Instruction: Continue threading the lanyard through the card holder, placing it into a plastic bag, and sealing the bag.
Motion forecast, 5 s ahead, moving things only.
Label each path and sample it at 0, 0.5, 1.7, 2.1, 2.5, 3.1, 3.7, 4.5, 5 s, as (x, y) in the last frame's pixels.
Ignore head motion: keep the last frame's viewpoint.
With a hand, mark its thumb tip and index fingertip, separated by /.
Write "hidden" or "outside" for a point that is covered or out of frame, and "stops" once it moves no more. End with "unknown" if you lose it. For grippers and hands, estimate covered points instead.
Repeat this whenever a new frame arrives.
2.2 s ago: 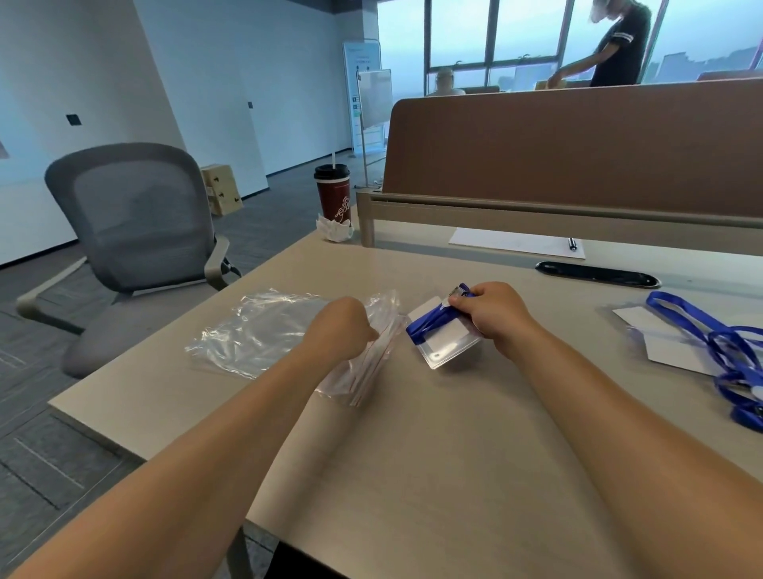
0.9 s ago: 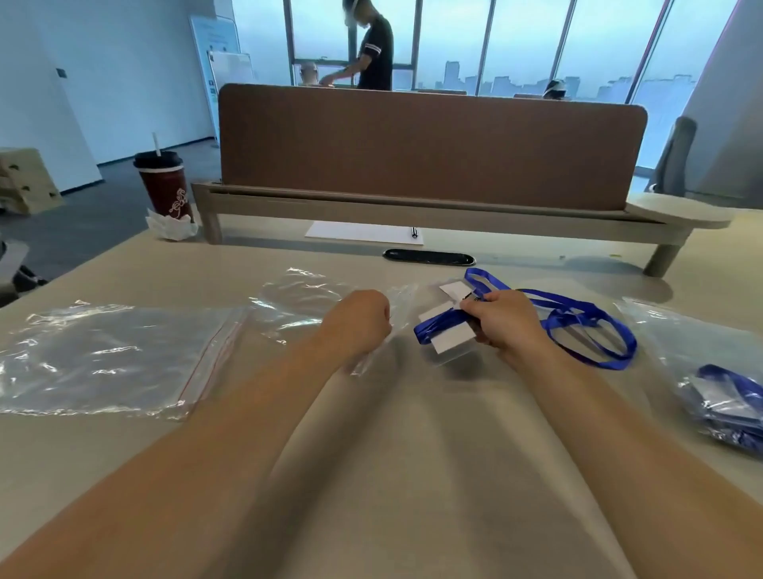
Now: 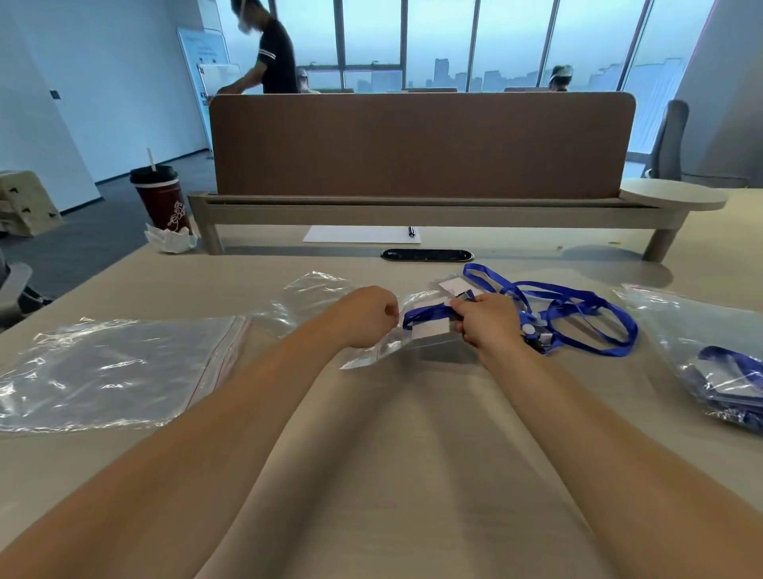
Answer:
card holder wrapped in blue lanyard: (432, 320) (434, 320) (411, 326) (402, 329) (398, 331) (379, 310) (391, 321) (395, 334) (388, 338)
clear zip bag: (320, 306) (360, 290) (352, 291) (364, 295) (367, 306) (385, 290) (390, 309) (387, 324) (383, 335)
left hand: (391, 310)/(393, 318) (395, 317)/(407, 315) (397, 308)/(393, 313) (386, 313)/(386, 313) (347, 343)/(336, 352) (347, 266)/(338, 278) (332, 286)/(338, 297) (327, 297)/(337, 303) (326, 299)/(337, 307)
right hand: (453, 297)/(453, 311) (451, 316)/(451, 321) (424, 323)/(429, 322) (437, 315)/(444, 314) (448, 309)/(438, 309) (443, 274)/(438, 272) (447, 283)/(448, 277) (388, 293)/(395, 272) (346, 307)/(346, 307)

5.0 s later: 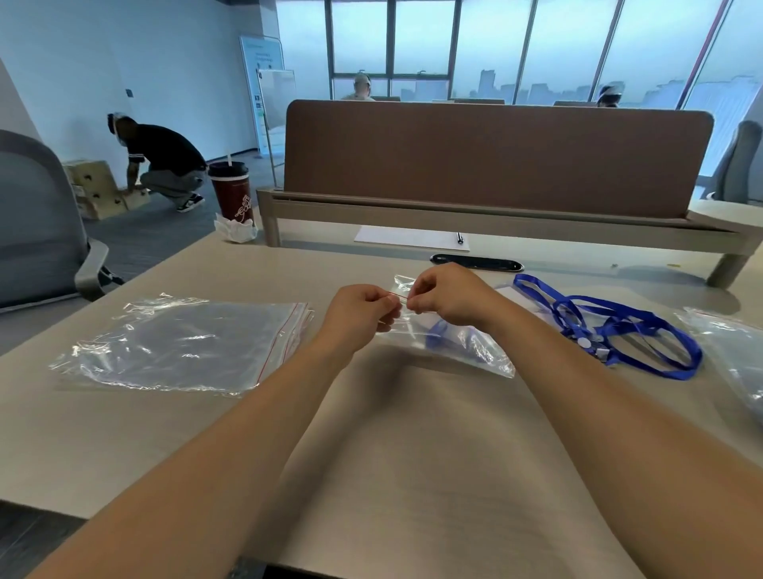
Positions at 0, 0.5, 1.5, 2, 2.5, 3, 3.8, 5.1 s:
card holder wrapped in blue lanyard: (446, 337) (450, 337) (456, 336) (458, 334) (467, 338) (467, 336) (462, 333) outside
clear zip bag: (441, 333) (443, 333) (444, 330) (456, 326) (471, 327) (476, 326) (456, 328) outside
left hand: (390, 294)/(398, 302) (393, 295)/(400, 305) (423, 307)/(420, 306) (438, 306)/(426, 289) (454, 314)/(450, 318) (457, 311)/(449, 316) (397, 291)/(378, 287) (694, 179)/(709, 194)
right hand: (407, 303)/(407, 303) (406, 301)/(406, 304) (449, 313)/(446, 313) (477, 315)/(472, 319) (485, 316)/(482, 318) (507, 312)/(511, 320) (520, 310)/(515, 312) outside

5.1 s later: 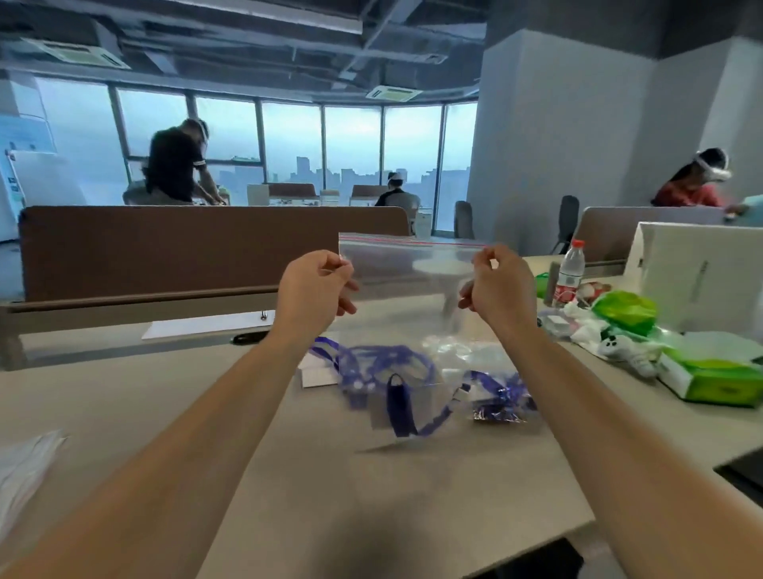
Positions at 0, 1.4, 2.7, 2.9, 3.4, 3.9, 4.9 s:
card holder wrapped in blue lanyard: (405, 406) (485, 381) (446, 371) stops
clear zip bag: (408, 334) (497, 362) (432, 361) stops
clear card holder with white card: hidden (330, 370) (322, 375) (321, 374) (288, 376) (217, 384) (228, 416)
blue lanyard: (389, 364) (389, 364) (390, 363) (393, 363) (360, 387) (302, 387) (238, 370)
left hand: (348, 265)/(355, 273) (455, 333)/(450, 325) (325, 388)/(308, 374) (324, 389)/(303, 374) (262, 375)/(269, 372) (178, 390)/(191, 378) (196, 399)/(202, 386)
right hand: (487, 252)/(474, 258) (495, 321)/(502, 317) (341, 375)/(345, 369) (342, 374)/(349, 374) (320, 363)/(322, 376) (273, 365)/(280, 380) (230, 355)/(232, 358)

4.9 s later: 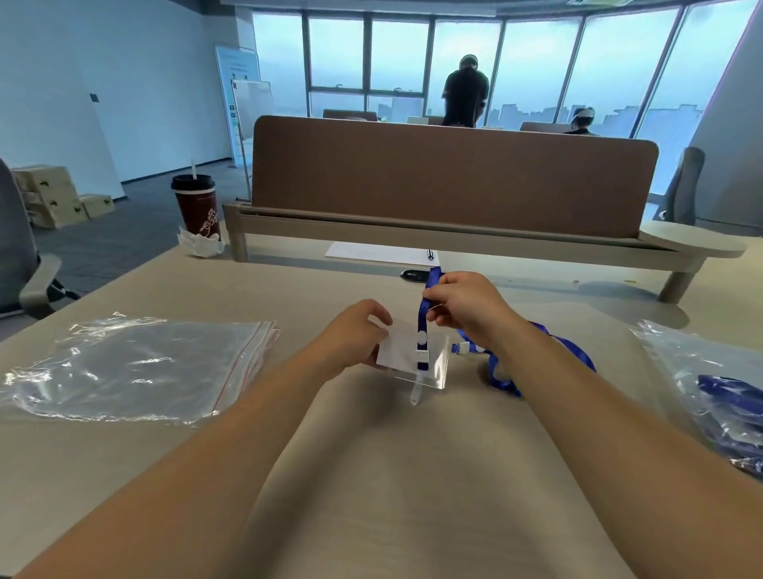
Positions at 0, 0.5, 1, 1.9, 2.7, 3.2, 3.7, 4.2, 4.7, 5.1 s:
clear card holder with white card: (411, 355) (422, 358) (422, 369) (384, 344) (349, 306) (387, 354) (396, 297) (363, 314) (385, 357) (389, 375)
blue lanyard: (426, 310) (412, 306) (412, 310) (386, 303) (360, 340) (384, 321) (376, 303) (352, 330) (368, 348) (369, 361)
left hand: (384, 329)/(390, 318) (384, 325)/(396, 323) (407, 343)/(399, 327) (367, 317)/(367, 302) (321, 289)/(317, 287) (366, 322)/(372, 314) (359, 293)/(360, 282) (338, 297)/(334, 286) (370, 324)/(367, 310) (373, 338)/(373, 322)
right hand: (424, 293)/(424, 296) (420, 289)/(420, 291) (422, 293)/(425, 305) (391, 326)/(384, 323) (367, 346)/(362, 353) (395, 302)/(391, 299) (403, 325)/(392, 326) (372, 343)/(372, 355) (380, 320)/(380, 317) (385, 335)/(376, 322)

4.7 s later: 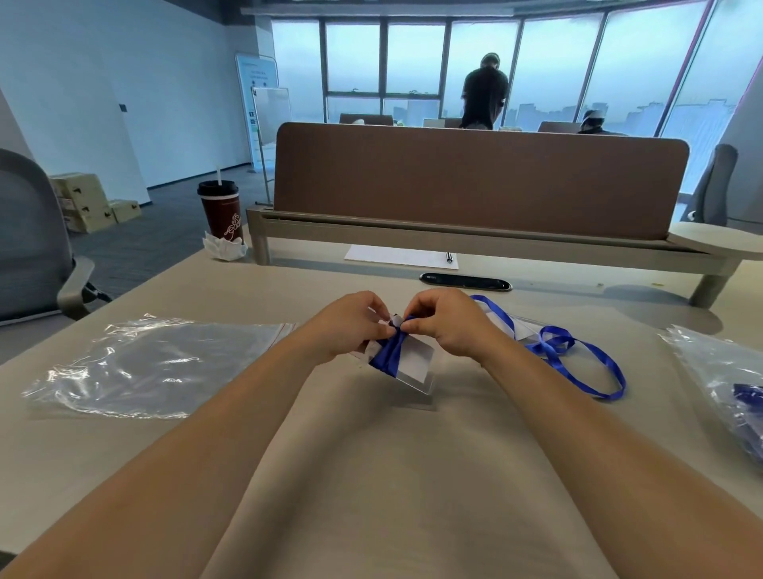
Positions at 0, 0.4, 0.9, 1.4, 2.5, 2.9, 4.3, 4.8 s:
clear card holder with white card: (407, 361) (410, 378) (408, 381) (372, 349) (348, 324) (421, 322) (462, 366) (485, 359)
blue lanyard: (389, 351) (390, 364) (387, 365) (366, 340) (342, 308) (416, 309) (455, 350) (479, 343)
clear zip bag: (157, 367) (157, 367) (157, 367) (157, 367) (178, 361) (268, 353) (341, 338) (345, 341)
left hand: (392, 327)/(388, 313) (394, 341)/(394, 325) (394, 341)/(390, 329) (319, 328)/(313, 327) (273, 342)/(275, 349) (365, 343)/(363, 354) (410, 348)/(405, 359) (415, 376)/(393, 359)
right hand: (401, 323)/(401, 320) (407, 339)/(397, 325) (402, 340)/(397, 342) (380, 323)/(381, 326) (360, 299)/(361, 312) (438, 300)/(437, 314) (476, 337)/(478, 352) (500, 336)/(502, 341)

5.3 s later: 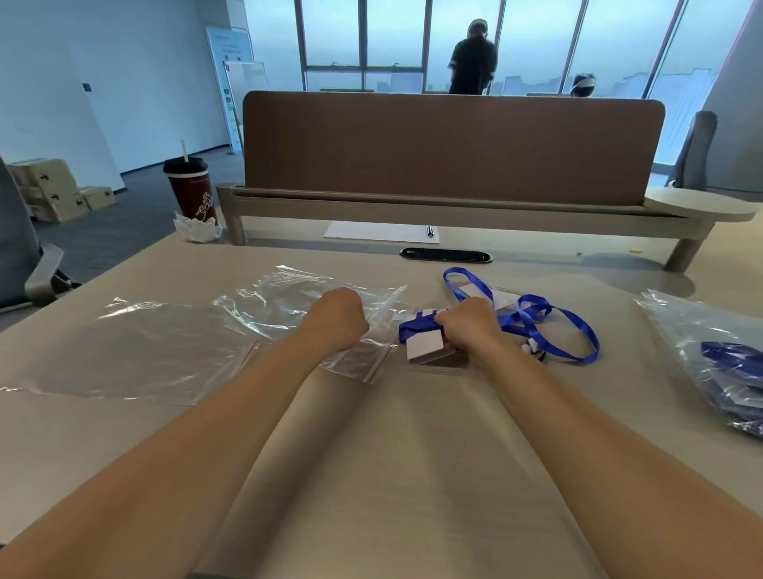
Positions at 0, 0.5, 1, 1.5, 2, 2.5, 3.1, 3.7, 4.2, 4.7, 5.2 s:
clear card holder with white card: (426, 341) (430, 314) (428, 336) (422, 320) (421, 319) (408, 332) (409, 324) (408, 323) (389, 325) (389, 321) (405, 330)
blue lanyard: (418, 326) (425, 300) (420, 321) (419, 308) (419, 308) (411, 316) (413, 314) (412, 316) (392, 319) (383, 320) (410, 327)
clear zip bag: (304, 310) (303, 312) (311, 311) (307, 312) (306, 317) (309, 313) (347, 297) (360, 294) (368, 304) (366, 313) (408, 280)
left hand: (357, 324)/(352, 329) (369, 326)/(356, 332) (383, 323)/(372, 325) (395, 314)/(386, 316) (394, 316)/(397, 320) (391, 309)/(390, 313) (400, 303)/(397, 307) (400, 329)/(386, 319) (346, 317)/(353, 326) (332, 314)/(328, 311) (343, 213)/(351, 219)
right hand: (442, 319)/(444, 323) (451, 291)/(452, 295) (436, 306)/(442, 312) (439, 297)/(441, 310) (438, 295)/(438, 312) (432, 315)/(432, 320) (433, 313)/(430, 328) (445, 319)/(436, 321) (456, 326)/(461, 308) (447, 303)/(442, 304) (491, 212)/(476, 226)

